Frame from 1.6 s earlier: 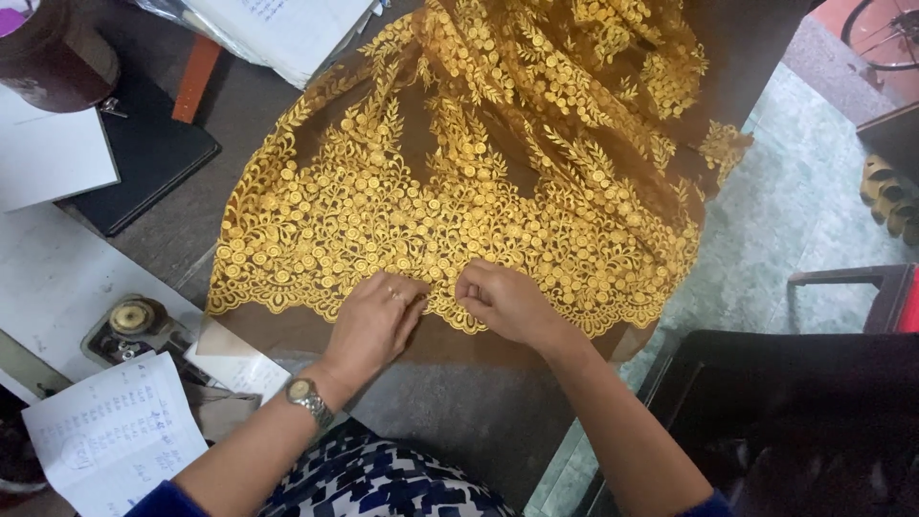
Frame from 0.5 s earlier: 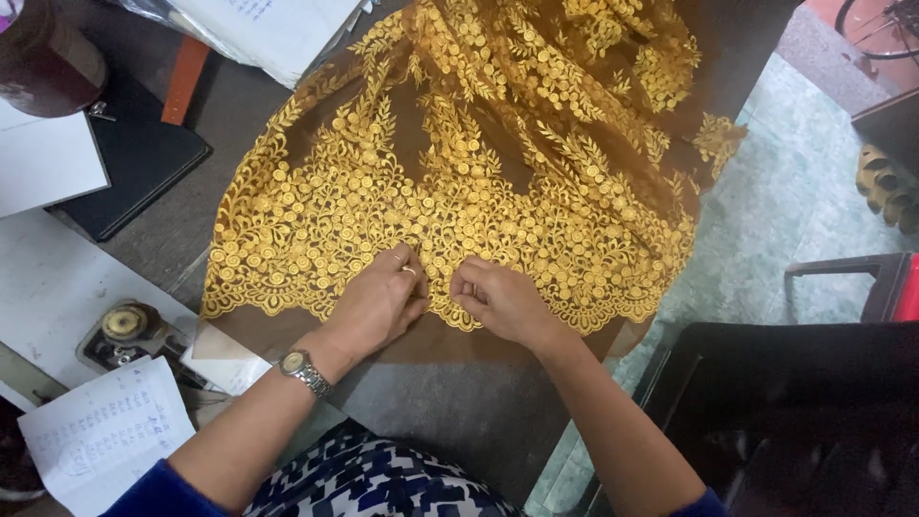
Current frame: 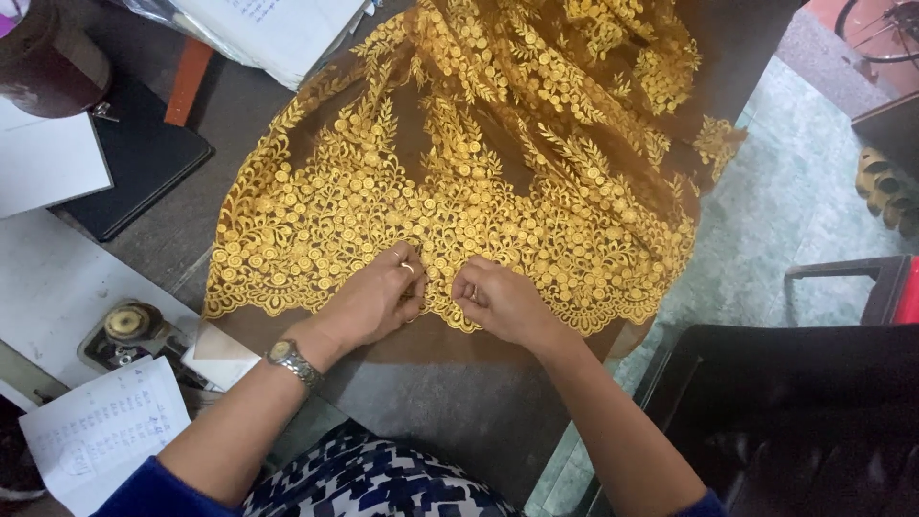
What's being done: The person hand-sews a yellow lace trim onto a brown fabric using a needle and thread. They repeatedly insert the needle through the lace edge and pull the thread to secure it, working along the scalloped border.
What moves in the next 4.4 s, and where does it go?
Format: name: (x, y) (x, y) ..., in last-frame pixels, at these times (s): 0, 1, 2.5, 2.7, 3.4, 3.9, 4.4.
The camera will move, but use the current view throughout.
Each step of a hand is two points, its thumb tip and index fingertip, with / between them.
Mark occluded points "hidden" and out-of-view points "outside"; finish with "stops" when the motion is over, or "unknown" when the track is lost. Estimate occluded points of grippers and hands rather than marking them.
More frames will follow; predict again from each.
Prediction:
sewing needle with yellow thread: (449, 297) (456, 268) (689, 193) (632, 202) (434, 294) (425, 299) (426, 299)
left hand: (419, 312)/(414, 302) (428, 328)/(429, 317) (437, 327)/(443, 305) (462, 354)/(474, 301) (394, 331)/(404, 305) (397, 337)/(409, 314) (397, 338)/(408, 317)
right hand: (462, 307)/(459, 299) (472, 261)/(471, 265) (691, 194)/(690, 193) (634, 201)/(628, 198) (443, 297)/(443, 298) (434, 306)/(438, 302) (435, 307)/(440, 302)

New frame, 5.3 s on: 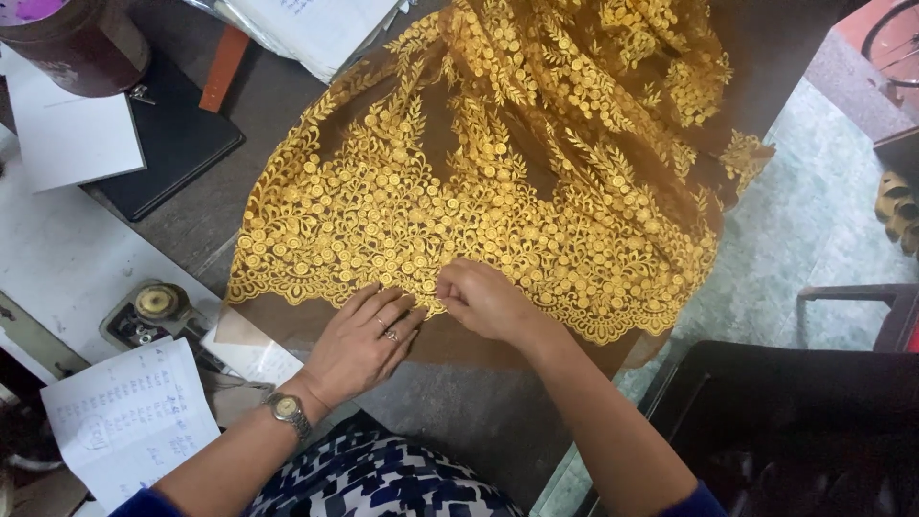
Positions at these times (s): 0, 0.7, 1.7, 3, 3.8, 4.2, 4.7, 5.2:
sewing needle with yellow thread: (435, 297) (436, 298) (432, 297) (408, 278) (660, 185) (674, 184) (747, 210) (501, 266)
left hand: (416, 335)/(424, 315) (415, 332)/(419, 314) (407, 307)/(397, 295) (409, 332)/(413, 313) (407, 329)/(413, 312) (405, 330)/(413, 312) (406, 333)/(417, 306) (440, 338)/(448, 282)
right hand: (447, 307)/(446, 302) (447, 308)/(451, 300) (439, 305)/(445, 297) (413, 284)/(413, 280) (662, 187)/(653, 185) (678, 185)/(671, 186) (779, 193)/(775, 197) (501, 267)/(499, 268)

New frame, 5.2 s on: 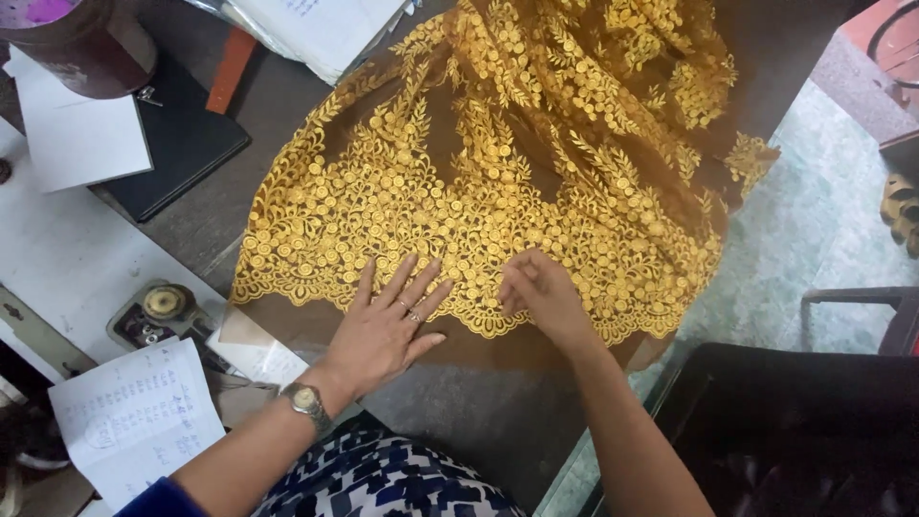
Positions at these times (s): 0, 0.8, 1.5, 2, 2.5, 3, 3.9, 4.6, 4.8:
sewing needle with yellow thread: (505, 267) (420, 290) (420, 294) (413, 292) (406, 292) (400, 290) (409, 290) (374, 293) (374, 292)
left hand: (444, 339)/(453, 282) (382, 332)/(394, 309) (385, 329)/(393, 310) (385, 329)/(392, 310) (378, 326)/(381, 299) (375, 323)/(379, 300) (372, 322)/(377, 299) (375, 325)/(376, 310) (375, 325)/(377, 310)
right hand: (505, 268)/(503, 269) (431, 295)/(427, 291) (431, 300)/(427, 299) (423, 299)/(422, 297) (420, 300)/(417, 296) (411, 300)/(409, 293) (421, 301)/(420, 296) (386, 300)/(384, 294) (385, 302)/(386, 294)

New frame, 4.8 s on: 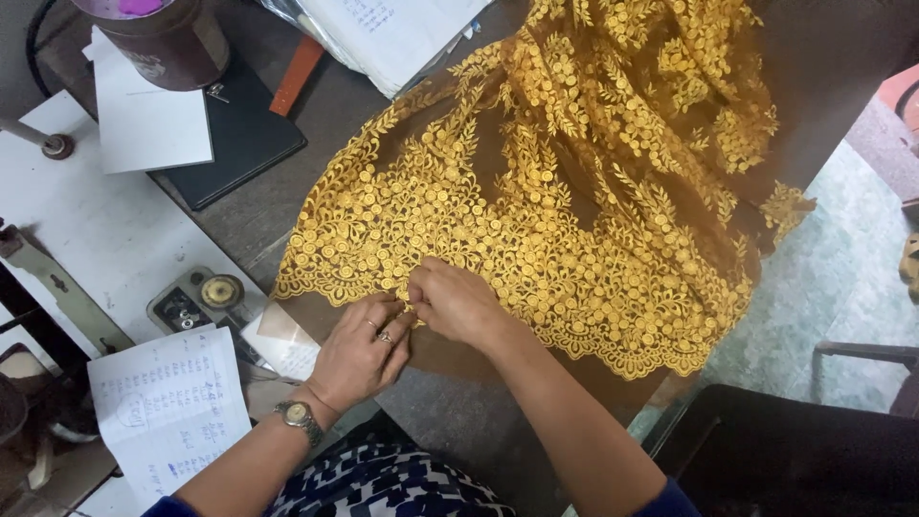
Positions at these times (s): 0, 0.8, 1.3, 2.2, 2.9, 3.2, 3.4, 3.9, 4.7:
sewing needle with yellow thread: (409, 303) (621, 207) (694, 206) (597, 259) (458, 280) (416, 301) (412, 302) stops
left hand: (409, 336)/(412, 321) (408, 334)/(416, 320) (408, 335)/(417, 321) (421, 317)/(424, 282) (343, 313)/(347, 278) (381, 344)/(389, 317) stops
right hand: (419, 314)/(421, 306) (624, 214)/(618, 210) (699, 207)/(700, 205) (603, 261)/(595, 258) (460, 287)/(460, 280) (421, 308)/(421, 301) stops

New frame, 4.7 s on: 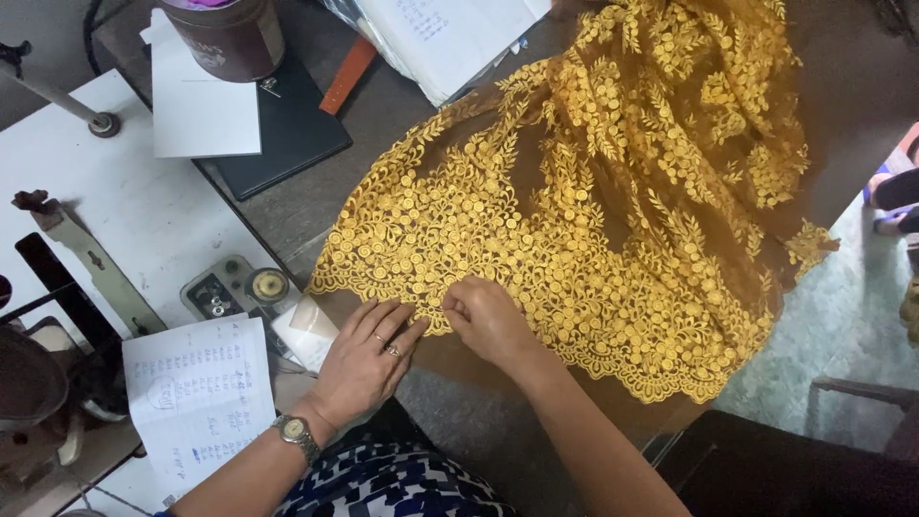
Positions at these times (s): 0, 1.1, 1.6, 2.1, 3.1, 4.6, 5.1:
sewing needle with yellow thread: (441, 309) (430, 306) (428, 303) (430, 304) (424, 303) (586, 209) (650, 198)
left hand: (413, 348)/(428, 322) (401, 328)/(400, 302) (402, 325)/(403, 307) (399, 325)/(402, 307) (394, 326)/(400, 306) (394, 331)/(403, 315) (391, 333)/(404, 314)
right hand: (448, 317)/(449, 310) (438, 314)/(436, 308) (437, 313)/(434, 305) (441, 315)/(440, 309) (434, 314)/(433, 306) (591, 215)/(586, 211) (654, 200)/(658, 197)

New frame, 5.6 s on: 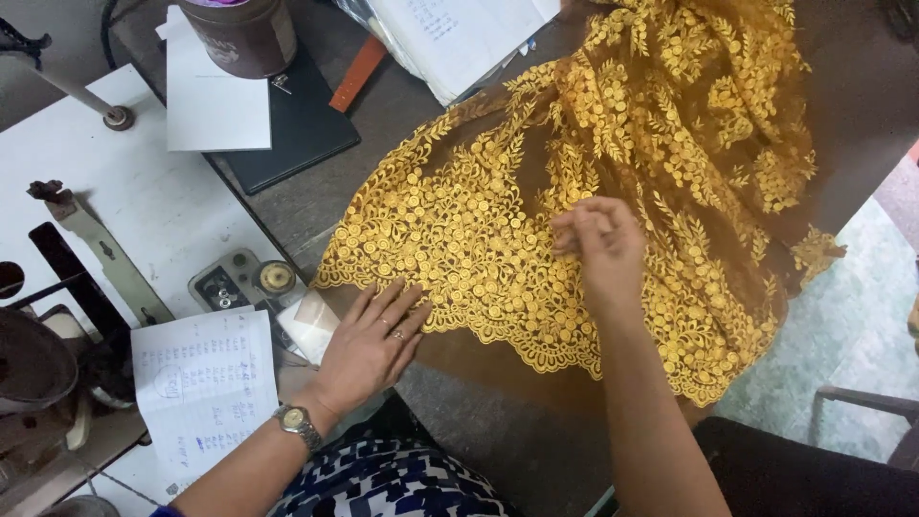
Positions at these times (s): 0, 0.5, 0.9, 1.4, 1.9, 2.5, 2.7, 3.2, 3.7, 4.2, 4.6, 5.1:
sewing needle with yellow thread: (577, 210) (422, 293) (409, 296) (410, 296) (402, 293) (397, 294) (397, 295) (395, 294) (400, 293) (399, 294) (398, 293) (376, 289)
left hand: (421, 336)/(433, 307) (375, 323)/(377, 289) (381, 329)/(388, 303) (380, 330)/(387, 306) (381, 330)/(388, 306) (379, 332)/(387, 304) (379, 331)/(387, 304) (379, 334)/(387, 307) (381, 331)/(387, 304) (380, 330)/(379, 300) stops
right hand: (582, 214)/(576, 206) (427, 298)/(427, 289) (416, 304)/(420, 302) (421, 306)/(421, 303) (410, 304)/(413, 302) (408, 303)/(407, 297) (408, 304)/(406, 297) (402, 301)/(403, 292) (410, 305)/(411, 299) (407, 305)/(408, 298) (406, 302)/(404, 296) (380, 299)/(380, 287)

